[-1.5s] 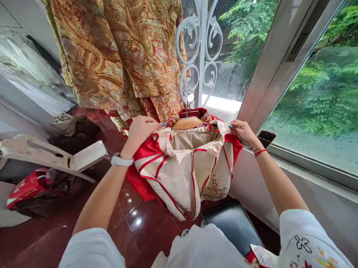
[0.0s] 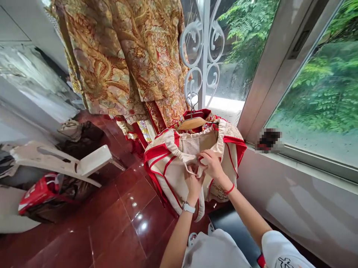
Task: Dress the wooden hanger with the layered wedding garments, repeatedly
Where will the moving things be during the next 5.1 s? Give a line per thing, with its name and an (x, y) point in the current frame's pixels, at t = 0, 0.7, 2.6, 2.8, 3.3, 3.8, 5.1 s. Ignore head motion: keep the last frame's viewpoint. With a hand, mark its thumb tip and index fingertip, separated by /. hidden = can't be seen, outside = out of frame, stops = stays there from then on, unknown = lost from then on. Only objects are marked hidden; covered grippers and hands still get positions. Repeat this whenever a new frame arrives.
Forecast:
left hand: (203, 171)/(196, 166) (191, 172)/(195, 169) (152, 130)/(145, 141) (149, 148)/(147, 151) (174, 143)/(178, 141) (175, 133)/(180, 134) (164, 140)/(167, 142)
right hand: (200, 160)/(197, 159) (195, 162)/(191, 163) (236, 126)/(226, 120) (233, 134)/(224, 121) (215, 129)/(218, 132) (210, 123)/(216, 128) (214, 128)/(213, 123)

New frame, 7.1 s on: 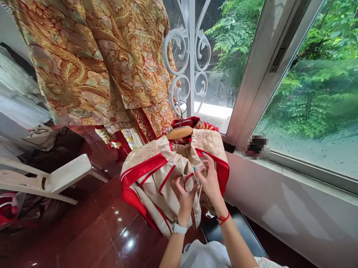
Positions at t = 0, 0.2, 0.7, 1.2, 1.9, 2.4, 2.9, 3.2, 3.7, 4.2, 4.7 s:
left hand: (190, 181)/(180, 177) (185, 180)/(183, 175) (186, 189)/(187, 183) (188, 194)/(187, 185) (189, 195)/(190, 190) (189, 194)/(189, 190) (188, 193)/(190, 190) (186, 186)/(188, 183) (192, 186)/(188, 178) (205, 214)/(207, 203) (192, 252)/(196, 240)
right hand: (200, 168)/(203, 158) (199, 172)/(197, 165) (187, 184)/(186, 181) (191, 184)/(188, 183) (192, 184)/(191, 187) (189, 189)/(191, 194) (188, 190)/(196, 194) (187, 170)/(190, 176) (190, 179)/(195, 190) (193, 189)/(188, 190) (180, 172)/(179, 176)

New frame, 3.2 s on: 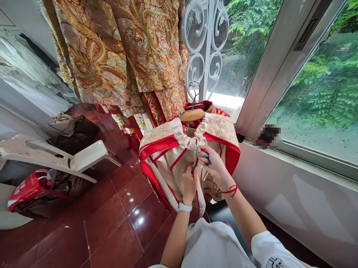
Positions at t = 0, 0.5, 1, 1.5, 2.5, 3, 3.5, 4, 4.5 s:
cream drawstring skirt with red trim: (189, 158) (190, 157) (190, 160) (191, 162) (191, 164) (191, 161) (190, 163) stops
left hand: (195, 167)/(197, 165) (201, 166)/(197, 160) (213, 189)/(214, 182) (199, 221)/(202, 214) (204, 173)/(200, 163) (197, 174)/(198, 174) (191, 172)/(196, 185) (182, 165)/(187, 161) (190, 150)/(196, 145)
right hand: (198, 149)/(201, 155) (201, 158)/(204, 168) (203, 165)/(198, 168) (191, 151)/(190, 154) unknown

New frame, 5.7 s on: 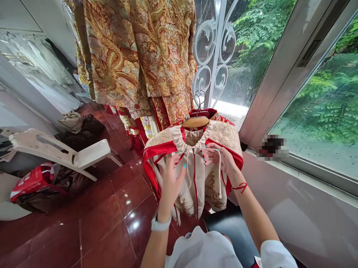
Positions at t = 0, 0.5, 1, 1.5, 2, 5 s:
cream drawstring skirt with red trim: (193, 170) (194, 171) (193, 172) (193, 171) (193, 171) (192, 159)
gold-embroidered cream jacket with red trim: (257, 263) (257, 263) (257, 263) (257, 263) (257, 263) (175, 209)
left hand: (179, 166)/(176, 157) (184, 154)/(181, 160) (190, 149)/(196, 142) (190, 148)/(195, 148) (181, 147)/(182, 149) (153, 211)/(151, 204)
right hand: (213, 148)/(208, 151) (213, 152)/(204, 154) (192, 146)/(192, 152) (192, 149)/(192, 153) (211, 141)/(207, 145) (217, 200)/(219, 209)

